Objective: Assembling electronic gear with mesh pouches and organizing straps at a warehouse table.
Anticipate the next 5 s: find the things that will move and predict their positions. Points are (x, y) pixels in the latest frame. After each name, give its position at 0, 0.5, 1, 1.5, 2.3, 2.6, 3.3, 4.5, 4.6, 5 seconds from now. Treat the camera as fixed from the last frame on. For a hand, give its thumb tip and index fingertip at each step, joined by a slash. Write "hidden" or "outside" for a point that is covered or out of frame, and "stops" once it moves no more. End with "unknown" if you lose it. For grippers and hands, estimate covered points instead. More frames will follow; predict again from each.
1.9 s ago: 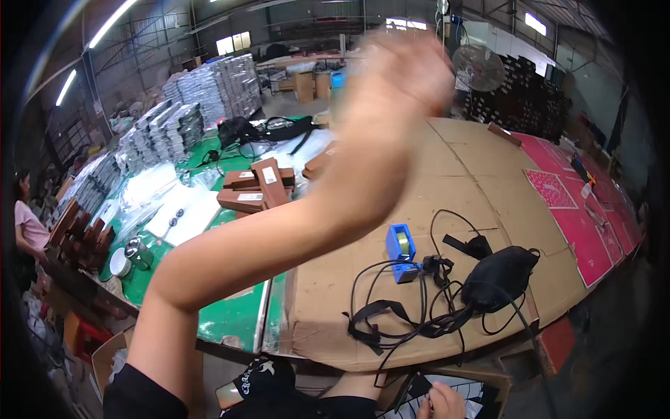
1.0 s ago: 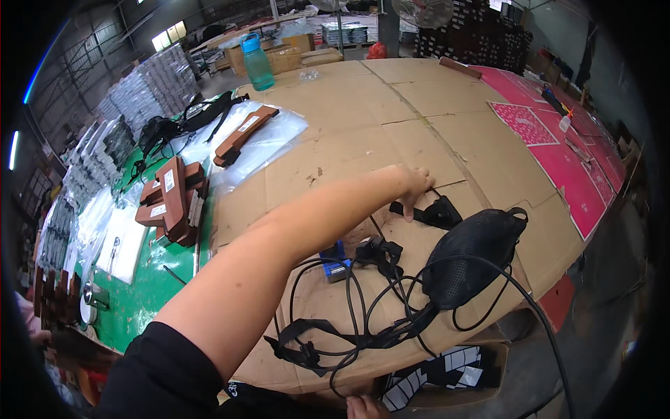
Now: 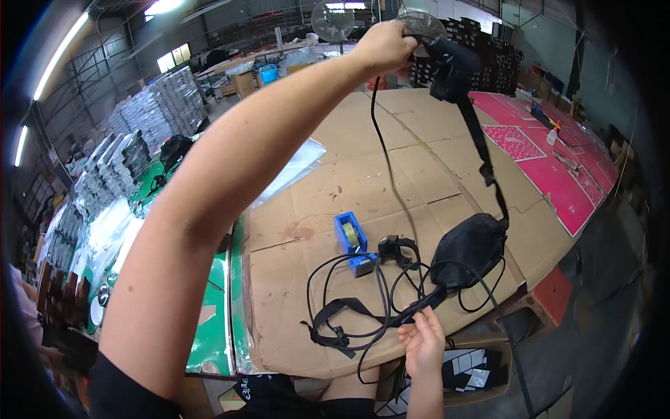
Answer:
black wired camera module with wrist strap: (453, 66) (458, 102) (390, 156) (374, 184) (390, 240) (415, 256) (421, 214) (358, 316) (348, 312) hidden
left hand: (412, 44)/(407, 52) (420, 73)/(402, 81) (352, 113)/(339, 122) (345, 146)/(341, 161) (378, 216)/(388, 203) (403, 233)/(424, 218) (393, 177)/(401, 158) (338, 256)/(359, 266) (336, 257)/(358, 266) (346, 270)/(359, 259)
right hand: (421, 316)/(417, 304) (438, 314)/(431, 307) (469, 312)/(463, 289) (437, 318)/(437, 293) (447, 329)/(453, 287) (439, 311)/(448, 285) (441, 304)/(443, 302) (410, 272)/(414, 238) (399, 273)/(400, 250) unknown

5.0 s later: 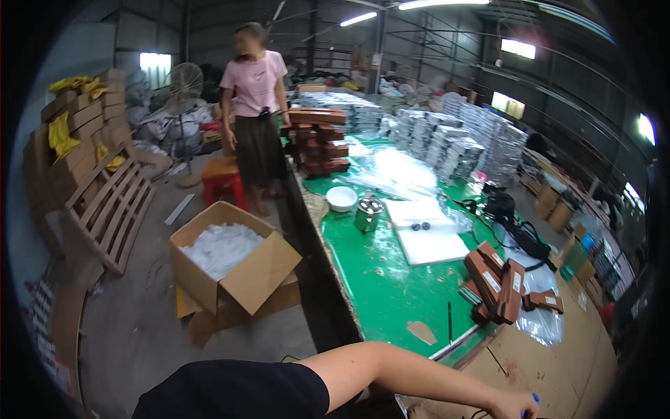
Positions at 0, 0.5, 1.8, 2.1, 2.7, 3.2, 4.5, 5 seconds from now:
left hand: outside (534, 391)/(543, 388) (565, 411)/(569, 403) outside outside outside outside outside

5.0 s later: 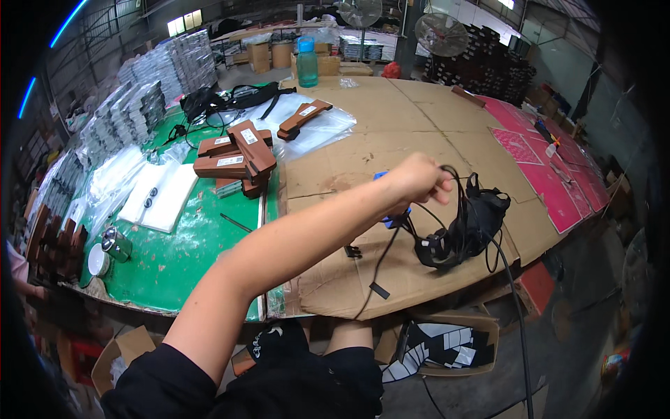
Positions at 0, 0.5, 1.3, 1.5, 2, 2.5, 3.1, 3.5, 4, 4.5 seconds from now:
black mesh pouch with belt strap and cables: (479, 221) (471, 232) (465, 229) stops
black wired camera module with wrist strap: hidden hidden (359, 380) (366, 393) (559, 127) (512, 106) (498, 134) (402, 273) (474, 249) (435, 262)
black wired camera module with wrist strap: (434, 248) (436, 241) (419, 245) stops
left hand: (441, 179)/(445, 180) (501, 197)/(499, 201) (420, 259)/(430, 257) (422, 259)/(435, 262) (403, 287)/(413, 289) (376, 344)/(396, 315) (311, 379)/(357, 362) (387, 197)/(400, 210) (410, 312)/(433, 288) (389, 322)/(402, 311)
right hand: outside outside (361, 352)/(376, 319) (367, 369)/(370, 336) (573, 130)/(562, 104) (525, 104)/(527, 99) (521, 118)/(519, 107) (420, 234)/(421, 202) (520, 202)/(542, 174) (457, 237)/(490, 195)

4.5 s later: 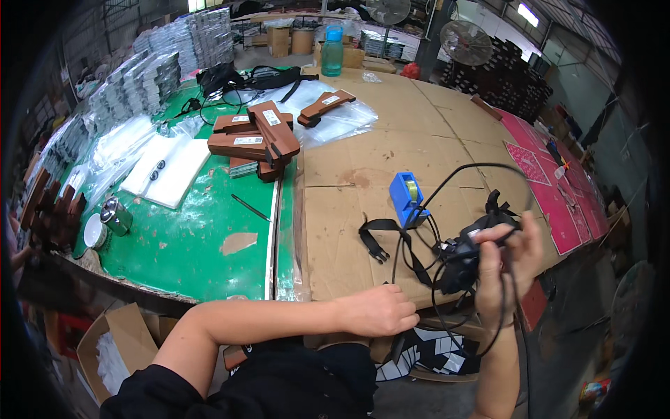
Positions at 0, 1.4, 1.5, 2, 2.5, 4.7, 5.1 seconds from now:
black wired camera module with wrist strap: (461, 269) (401, 310) (403, 310) (399, 279) (413, 277) hidden hidden
left hand: (399, 323)/(412, 313) (423, 290)/(445, 252) (420, 300)/(451, 256) (399, 242)/(420, 230) (414, 240)/(428, 209) (335, 220)/(346, 213) (347, 196)/(346, 182)
right hand: (484, 247)/(520, 211) (422, 283)/(415, 252) (418, 291)/(411, 252) (470, 300)/(478, 266) (396, 308)/(427, 279) unknown

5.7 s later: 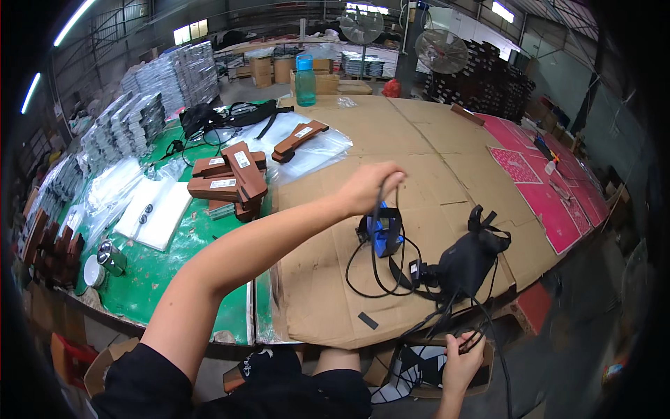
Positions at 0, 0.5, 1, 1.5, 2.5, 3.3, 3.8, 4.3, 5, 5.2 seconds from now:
black mesh pouch with belt strap and cables: (467, 264) (473, 256) (477, 249) (479, 249) (464, 256) (485, 263) (481, 266) (478, 262) (469, 258) (462, 259)
black wired camera module with wrist strap: hidden hidden hidden (500, 275) (468, 307) (499, 314) (490, 319) (489, 306) (483, 311) (480, 329)
black wired camera module with wrist strap: (422, 273) (418, 275) (412, 278) (354, 239) hidden (341, 265) (270, 147) (230, 318) (218, 273) (218, 282)
left hand: (399, 178)/(400, 175) (480, 273)/(495, 262) (203, 176)/(189, 128) (152, 165)/(155, 161) (347, 271)/(356, 253) (348, 257)/(354, 243) (264, 177)/(262, 126) (251, 316)/(254, 306) (232, 280)/(234, 260) (294, 289)/(305, 274)
right hand: (451, 338)/(463, 339) (451, 288)/(473, 287) (495, 263)/(503, 266) (507, 237)/(509, 241) (483, 274)/(487, 272) (517, 287)/(519, 296) (511, 290)/(512, 300) (511, 278)/(512, 287) (498, 281)/(503, 281) (488, 313)/(495, 303)

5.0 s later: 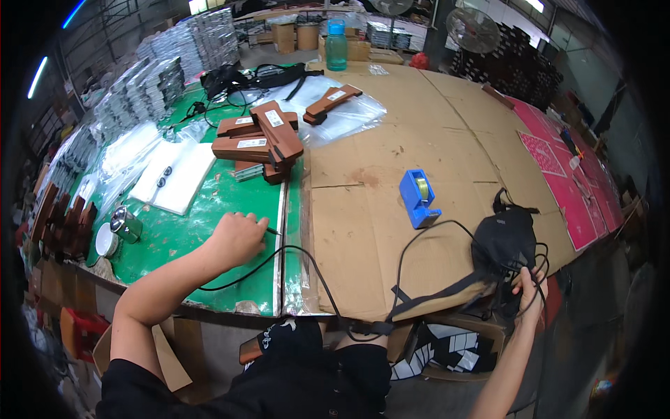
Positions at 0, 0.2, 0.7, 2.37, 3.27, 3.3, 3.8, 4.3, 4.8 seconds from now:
black wired camera module with wrist strap: (509, 297) (504, 316) (427, 347) (486, 345) (493, 313) stops
black wired camera module with wrist strap: (246, 239) (251, 255) stops
left hand: (259, 247)/(262, 225) (331, 259)/(344, 243) (398, 295)/(394, 281) (333, 232)/(338, 223) (357, 220)/(357, 211) (358, 224)/(356, 212) (325, 274)/(328, 269) (316, 254)/(321, 246) (315, 241)/(318, 235)
right hand: (527, 269)/(530, 270) (513, 300)/(521, 292) (421, 352)/(424, 349) (513, 316)/(510, 322) (501, 282)/(501, 286) stops

